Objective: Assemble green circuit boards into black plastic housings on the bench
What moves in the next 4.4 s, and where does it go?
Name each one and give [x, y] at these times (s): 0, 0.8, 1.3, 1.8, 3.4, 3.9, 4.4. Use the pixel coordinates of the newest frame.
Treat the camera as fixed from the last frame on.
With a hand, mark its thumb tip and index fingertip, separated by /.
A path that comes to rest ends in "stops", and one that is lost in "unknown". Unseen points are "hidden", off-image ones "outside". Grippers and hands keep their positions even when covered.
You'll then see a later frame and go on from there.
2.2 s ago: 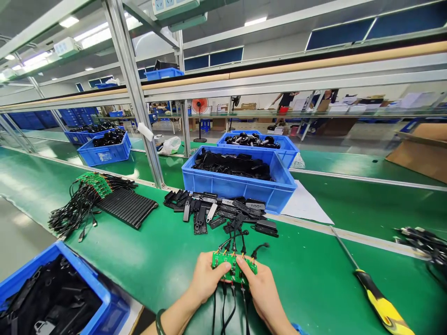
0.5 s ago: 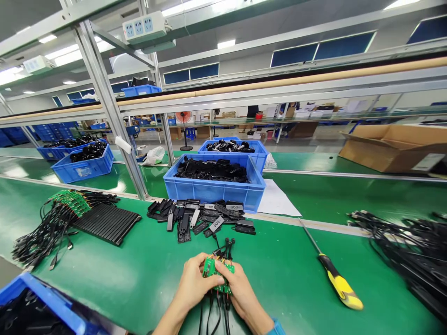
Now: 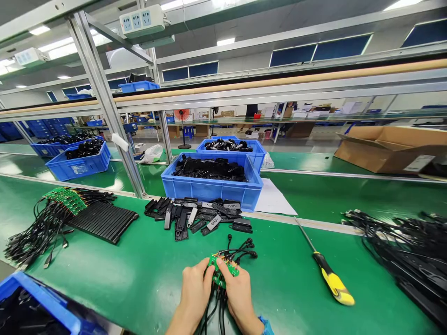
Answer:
green circuit board panel with black cables: [222, 270] [171, 319] [122, 263] [127, 244] stops
green circuit board panel with black cables: hidden hidden hidden hidden [84, 179] [188, 263] [201, 271]
left hand: [212, 265]/[218, 267] [155, 290]/[175, 297] [100, 274]/[102, 272] [108, 287]/[114, 270] [63, 169]/[67, 170] [171, 250]/[178, 254] [197, 263]/[204, 265]

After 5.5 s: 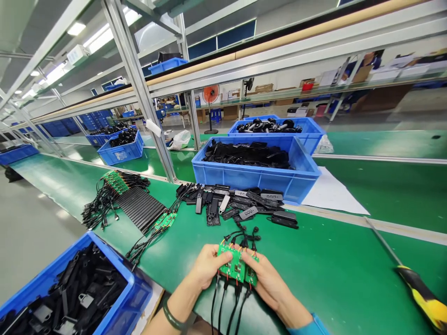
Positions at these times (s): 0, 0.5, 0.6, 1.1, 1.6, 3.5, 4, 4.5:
green circuit board panel with black cables: [237, 264] [240, 262] [240, 264] [244, 264] [243, 272] [176, 231] stops
green circuit board panel with black cables: hidden hidden hidden hidden hidden [111, 183] [109, 187] [183, 233]
left hand: [236, 254]/[238, 256] [243, 267]/[242, 263] [245, 273]/[242, 267] [228, 261]/[233, 269] [222, 266]/[221, 240] [129, 188]/[125, 184] [107, 169]/[105, 170] [163, 219]/[163, 227]
right hand: [239, 251]/[229, 249] [237, 252]/[231, 249] [237, 254]/[227, 248] [232, 258]/[234, 256] [232, 263]/[230, 263] [163, 246]/[153, 238] unknown

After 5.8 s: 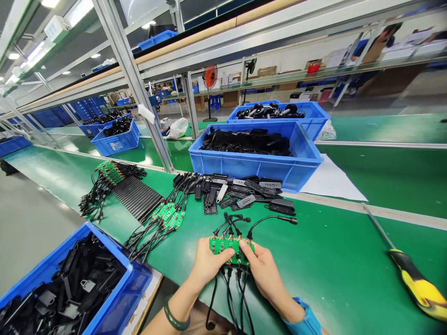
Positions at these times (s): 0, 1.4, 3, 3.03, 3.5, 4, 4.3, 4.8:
green circuit board panel with black cables: [232, 249] [237, 254] [241, 268] [239, 272] [198, 308] [189, 247] [194, 229] [189, 227]
left hand: [239, 251]/[236, 246] [234, 254]/[231, 255] [226, 268]/[226, 247] [221, 269]/[224, 245] [176, 267]/[187, 273] [158, 269]/[162, 250] [175, 261]/[185, 245] [181, 245]/[178, 238]
right hand: [238, 242]/[229, 243] [234, 245]/[232, 246] [229, 257]/[227, 255] [227, 259]/[225, 258] outside/[173, 321] [222, 222]/[221, 224] [205, 198]/[208, 205] [197, 198]/[195, 205]

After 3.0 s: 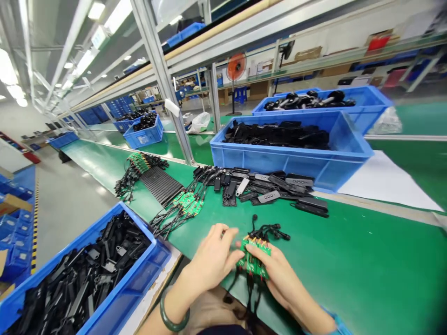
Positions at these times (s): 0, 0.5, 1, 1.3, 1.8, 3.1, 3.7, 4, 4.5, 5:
green circuit board panel with black cables: [254, 257] [211, 276] [205, 230] [210, 216] [205, 214] [208, 211] stops
single green circuit board with cables: hidden hidden hidden hidden hidden [284, 260] [272, 254] [272, 258] [272, 260] [272, 255]
black plastic housing: hidden hidden hidden hidden hidden [199, 164] [263, 245] [270, 250] [271, 252] [274, 251]
left hand: [236, 252]/[240, 231] [194, 239]/[204, 247] [177, 243]/[182, 228] [192, 243]/[201, 230] [198, 228]/[195, 222] [199, 168]/[199, 163] [262, 234]/[273, 249] [269, 249]/[281, 260] [270, 252]/[281, 261] [282, 259]/[283, 264]
right hand: [242, 242]/[240, 243] [212, 297]/[190, 282] [240, 210]/[239, 212] [223, 188]/[226, 196] [215, 188]/[213, 195] [286, 261]/[271, 242] [280, 243]/[276, 243] [281, 249]/[279, 249] [283, 249]/[279, 248] [278, 250]/[272, 235]

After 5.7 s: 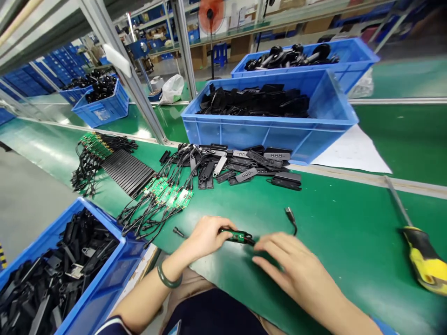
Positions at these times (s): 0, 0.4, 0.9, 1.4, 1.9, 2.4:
left hand: [232, 235]/[239, 230] [235, 234]/[239, 229] [235, 233]/[240, 229] [235, 233]/[239, 228] [219, 231]/[223, 225] [224, 230]/[229, 227]
right hand: [254, 256]/[256, 258] [251, 242]/[253, 248] [261, 246]/[245, 239] [257, 242]/[249, 239] [246, 241]/[237, 228] [246, 240]/[236, 228]

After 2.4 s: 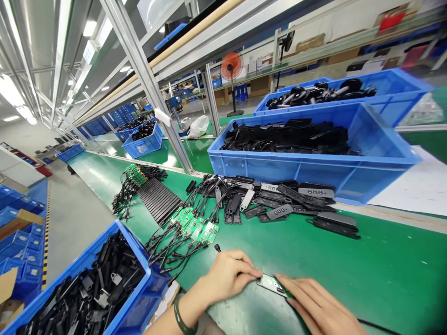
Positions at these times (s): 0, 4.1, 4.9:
single green circuit board with cables: [271, 284] [280, 233] [280, 233]
black plastic housing: [271, 287] [280, 235] [280, 235]
black plastic housing: hidden [251, 188] [285, 283]
left hand: [257, 277]/[264, 275] [257, 192]/[251, 181] [279, 298]/[291, 287]

